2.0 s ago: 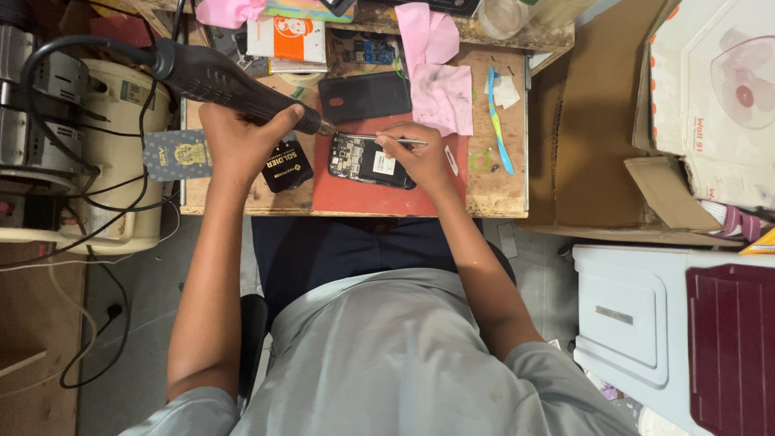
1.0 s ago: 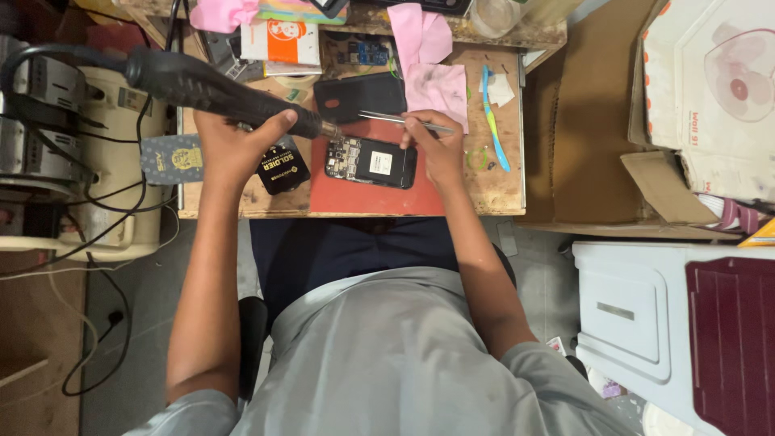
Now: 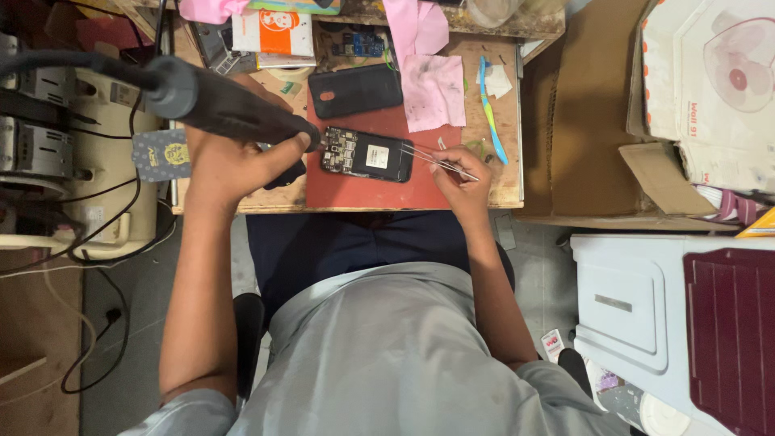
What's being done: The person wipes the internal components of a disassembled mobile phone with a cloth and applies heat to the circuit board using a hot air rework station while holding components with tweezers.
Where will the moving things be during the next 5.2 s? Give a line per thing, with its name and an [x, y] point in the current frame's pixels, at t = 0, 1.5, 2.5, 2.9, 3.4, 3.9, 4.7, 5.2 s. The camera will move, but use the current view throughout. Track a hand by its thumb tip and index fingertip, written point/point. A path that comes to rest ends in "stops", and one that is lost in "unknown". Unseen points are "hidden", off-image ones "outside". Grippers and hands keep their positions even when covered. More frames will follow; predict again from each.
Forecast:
black hot air gun: [240, 114] [190, 79] [147, 95] [136, 99] [158, 89] [266, 97] [249, 90] [230, 92]
metal tweezers: [441, 162] [393, 163] [450, 104] [433, 128] [439, 134] [460, 146] [400, 177] [391, 183]
left hand: [302, 139]/[285, 124] [278, 116]/[262, 112] [249, 113]/[212, 92] [235, 117]/[199, 93] [254, 109]/[233, 94] [329, 137]/[318, 125] [308, 128]/[292, 113] [285, 125]/[275, 114]
right hand: [435, 166]/[436, 156] [385, 167]/[386, 155] [438, 119]/[437, 105] [423, 127]/[422, 116] [431, 136]/[433, 122] [450, 146]/[453, 134] [389, 177]/[394, 173] [383, 183]/[389, 182]

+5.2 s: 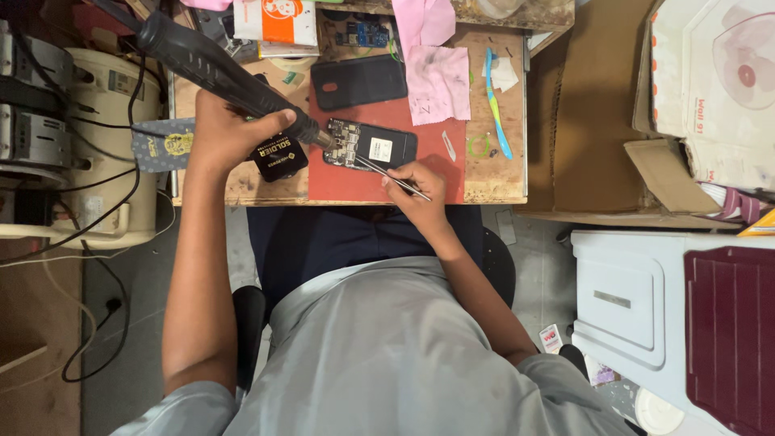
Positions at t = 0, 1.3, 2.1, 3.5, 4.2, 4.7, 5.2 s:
black hot air gun: [232, 82] [248, 87] [249, 87] [250, 85] [252, 88] stops
left hand: [288, 117]/[278, 105] [304, 124]/[295, 112] [304, 126]/[295, 112] [304, 124]/[294, 112] [307, 126]/[295, 114] stops

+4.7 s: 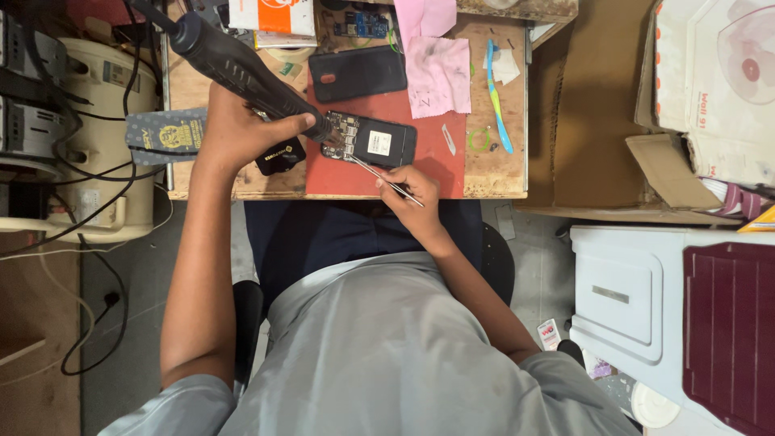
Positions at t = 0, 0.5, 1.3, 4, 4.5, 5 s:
black hot air gun: [249, 80] [252, 82] [290, 87] [124, 53] stops
left hand: [307, 120]/[294, 107] [308, 121]/[297, 107] [334, 131]/[320, 90] [202, 83]/[174, 73] stops

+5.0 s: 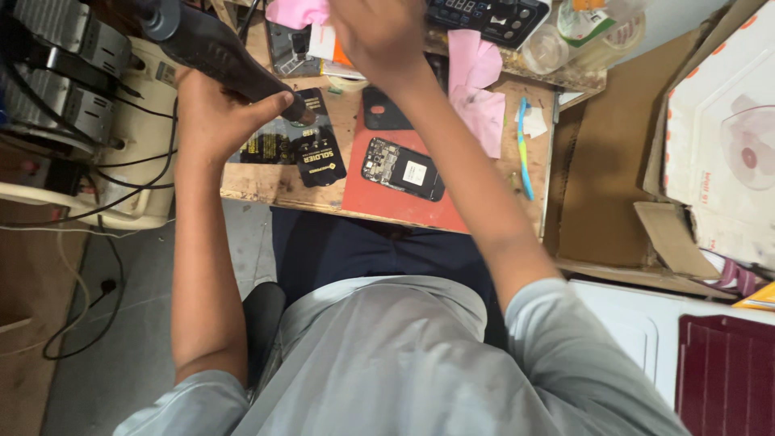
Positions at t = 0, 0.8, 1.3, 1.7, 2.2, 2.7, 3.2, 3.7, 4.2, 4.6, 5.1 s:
black hot air gun: [225, 63] [314, 104] [311, 92] [261, 81] [233, 77] [218, 73] [217, 74] [217, 78] [218, 87] [266, 92] [304, 104]
metal tweezers: hidden [488, 181] [494, 182] [505, 180] [507, 182] [506, 182] [506, 181] [507, 180] [506, 179] [503, 179] [470, 190]
left hand: [285, 100]/[264, 86] [359, 144]/[346, 131] [353, 126]/[346, 115] [265, 76]/[275, 84] [202, 62]/[233, 75] [183, 62]/[231, 85] [182, 61]/[231, 86] [186, 64]/[232, 89] [192, 73]/[237, 98] [281, 111]/[296, 102] [346, 143]/[342, 121]
right hand: [355, 22]/[358, 16] [490, 178]/[483, 149] [500, 181]/[492, 154] [510, 179]/[502, 155] [514, 180]/[506, 157] [511, 180]/[504, 158] [511, 179]/[504, 157] [511, 178]/[505, 156] [512, 178]/[505, 156] [527, 186]/[504, 151] [474, 186]/[455, 176]

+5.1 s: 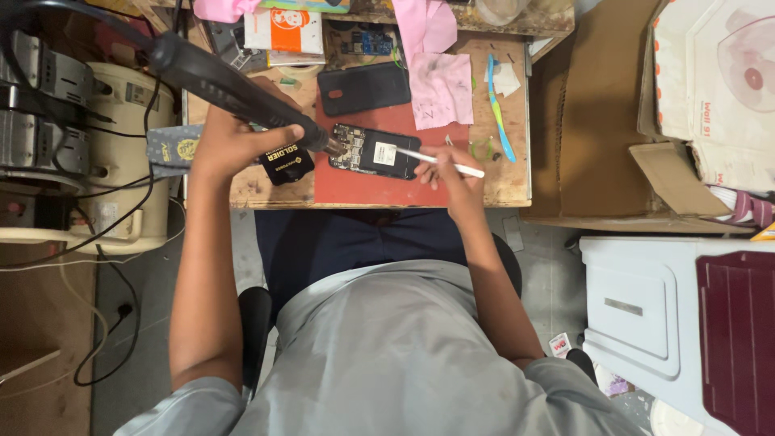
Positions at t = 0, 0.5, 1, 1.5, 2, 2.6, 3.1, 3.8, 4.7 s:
black hot air gun: [245, 99] [251, 100] [242, 95] [245, 97] [256, 99] [286, 91] [226, 82] [195, 80] [202, 83]
metal tweezers: [441, 162] [405, 171] [406, 160] [403, 163] [403, 161] [406, 156] [408, 151] [396, 164] [379, 166]
left hand: [297, 133]/[289, 111] [304, 138]/[297, 117] [297, 133]/[288, 114] [297, 134]/[288, 115] [304, 135]/[292, 115] [322, 135]/[308, 124] [286, 116]/[274, 95] [214, 83]/[219, 87] [234, 86]/[230, 91]
right hand: [442, 157]/[424, 151] [388, 172]/[391, 169] [391, 162]/[395, 153] [387, 162]/[390, 154] [388, 160]/[392, 153] [392, 154]/[395, 146] [392, 152]/[399, 139] [377, 163]/[380, 153] [362, 166]/[362, 158]

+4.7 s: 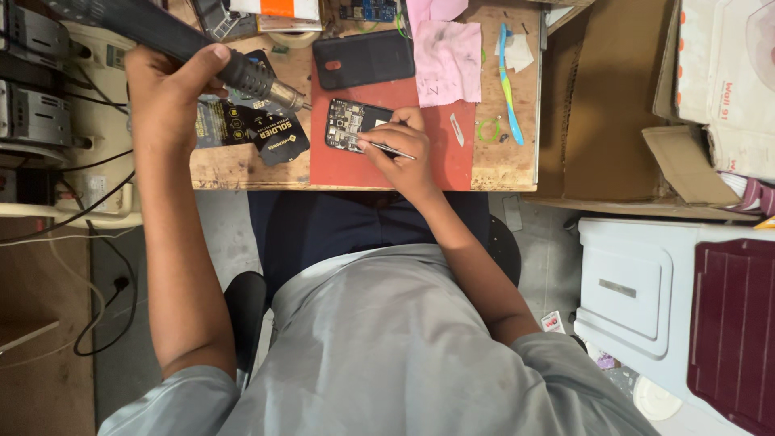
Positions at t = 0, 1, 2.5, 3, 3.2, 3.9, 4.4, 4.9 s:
black hot air gun: [184, 46] [263, 61] [247, 60] [252, 60] [244, 56] [216, 52] [216, 53] [227, 55]
metal tweezers: [380, 145] [407, 154] [402, 158] [405, 152] [408, 153] [419, 149] [418, 150] [408, 139]
left hand: [220, 51]/[216, 57] [309, 93]/[300, 89] [291, 92]/[284, 88] [299, 96]/[294, 89] [293, 92]/[287, 85] [281, 86]/[263, 64] [284, 90]/[265, 70] [292, 91]/[277, 74]
right hand: [362, 144]/[362, 136] [393, 154]/[396, 148] [388, 159]/[390, 150] [391, 153]/[394, 146] [394, 153]/[399, 144] [410, 151]/[412, 140] [409, 154]/[411, 144] [402, 142]/[406, 131]

